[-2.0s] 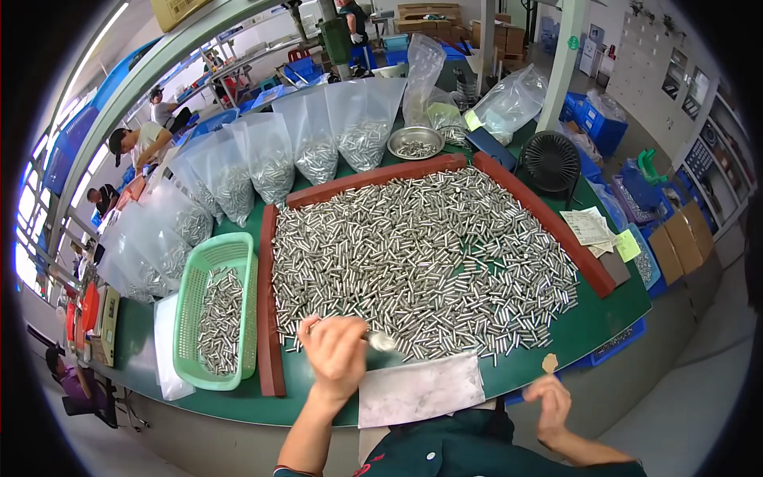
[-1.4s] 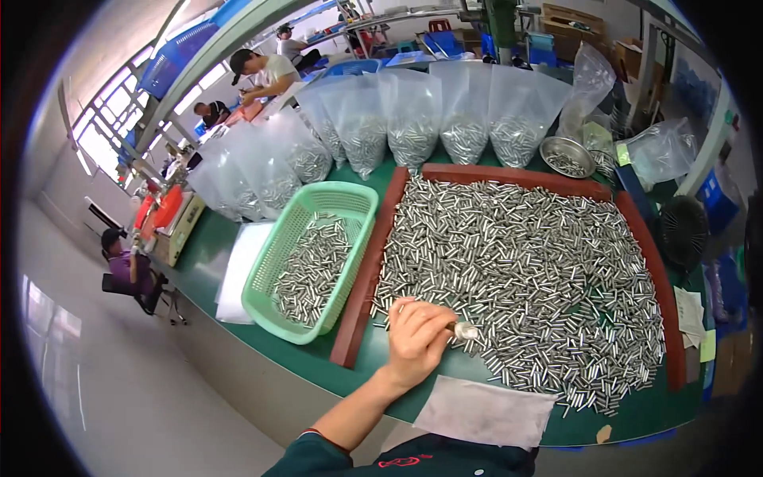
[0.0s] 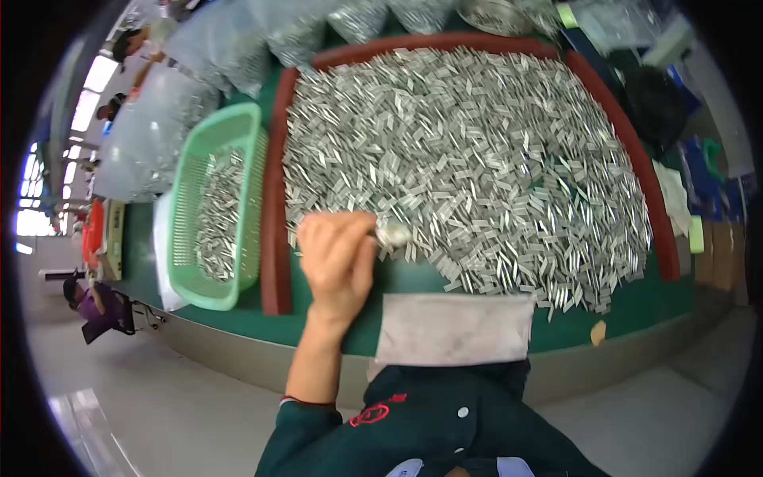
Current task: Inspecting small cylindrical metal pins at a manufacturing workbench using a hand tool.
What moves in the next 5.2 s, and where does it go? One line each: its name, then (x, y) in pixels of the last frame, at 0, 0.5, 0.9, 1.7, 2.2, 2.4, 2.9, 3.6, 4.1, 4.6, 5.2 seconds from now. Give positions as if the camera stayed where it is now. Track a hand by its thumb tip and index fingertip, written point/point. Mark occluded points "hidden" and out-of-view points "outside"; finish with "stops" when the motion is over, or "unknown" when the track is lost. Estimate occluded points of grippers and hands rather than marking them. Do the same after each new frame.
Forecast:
metal scraper tool with wrapped handle: (389, 235) (465, 328) (462, 333) (457, 342) (458, 343) (458, 343) (459, 344) (456, 343) (450, 338) stops
small metal pin: hidden hidden hidden (379, 241) (370, 252) (378, 261) (397, 285) (423, 317) (368, 298) (354, 292) hidden
left hand: (366, 233)/(368, 220) (422, 321)/(428, 306) (446, 336)/(439, 318) (363, 252)/(364, 243) (361, 257)/(361, 249) (361, 261)/(357, 254) (425, 321)/(418, 317) (415, 323)/(413, 319) (357, 299)/(375, 287) (339, 275)/(356, 276) (373, 261)/(368, 256)
right hand: (553, 370)/(543, 377) (478, 379)/(497, 320) (522, 309)/(488, 348) (477, 334)/(480, 355) unknown

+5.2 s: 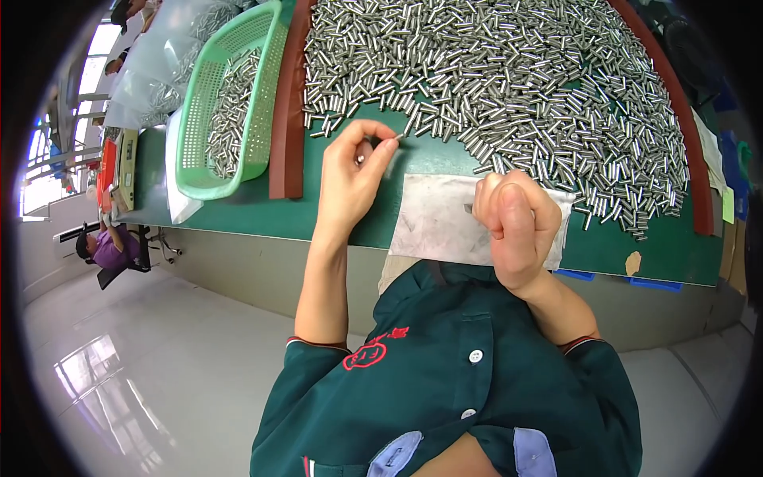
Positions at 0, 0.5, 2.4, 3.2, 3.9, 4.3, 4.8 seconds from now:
small metal pin: (397, 137) (375, 155) hidden (450, 210) (449, 209) (408, 184) hidden
left hand: (388, 142)/(383, 138) (365, 157)/(382, 148) unknown
right hand: (503, 188)/(497, 225) (500, 186)/(496, 223) (567, 145)/(524, 190) (560, 147)/(515, 195) (489, 180)/(476, 221) unknown

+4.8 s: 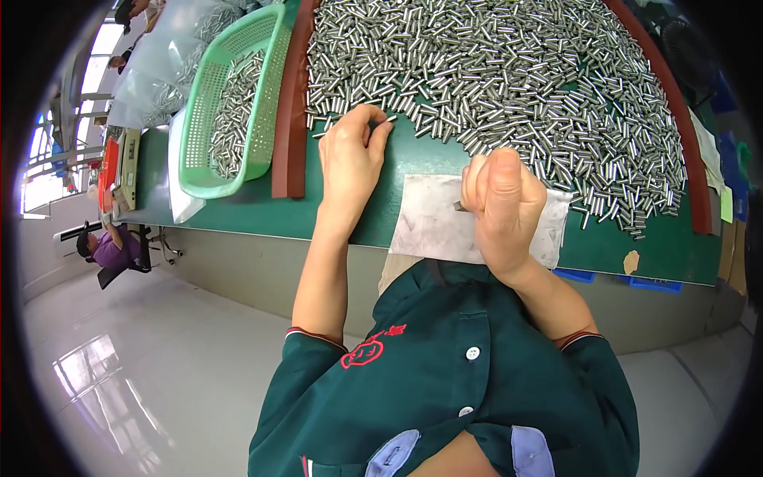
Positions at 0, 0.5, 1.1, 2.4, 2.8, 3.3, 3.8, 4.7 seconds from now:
small metal pin: (390, 119) (394, 139) (400, 143) (446, 207) (445, 206) (365, 156) hidden hidden
small metal pin: hidden hidden hidden hidden hidden hidden (382, 107) (353, 104)
left hand: (382, 130)/(375, 124) (385, 149)/(379, 145) (392, 150)/(387, 146) (435, 214)/(428, 215) (434, 212)/(429, 212) (348, 145)/(378, 152) (378, 113)/(368, 115) (355, 110)/(372, 123)
right hand: (503, 159)/(485, 202) (504, 154)/(485, 201) (508, 151)/(487, 199) (536, 141)/(503, 189) (489, 170)/(474, 211) (520, 148)/(494, 197) (517, 151)/(498, 200) unknown

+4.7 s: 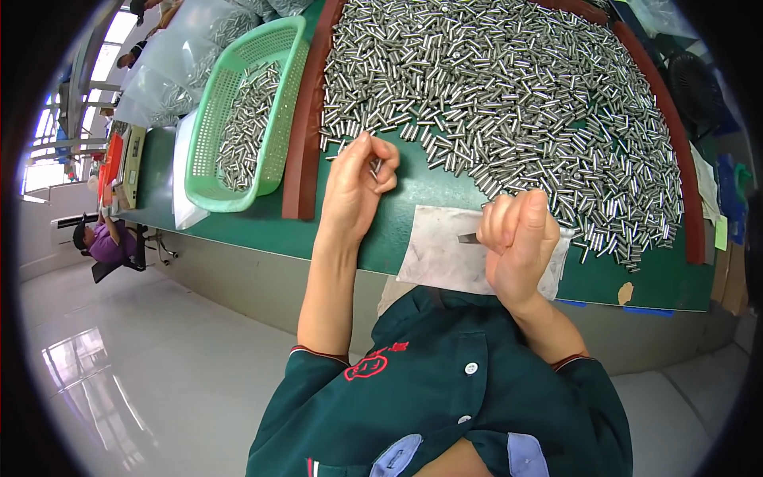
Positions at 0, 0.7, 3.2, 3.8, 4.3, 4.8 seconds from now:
small metal pin: hidden hidden hidden hidden (417, 141) (402, 150)
left hand: (371, 140)/(387, 153) (401, 138)/(389, 142) (371, 129)/(407, 140) (408, 137)/(411, 127) (399, 142)/(406, 127) (393, 154)/(387, 144)

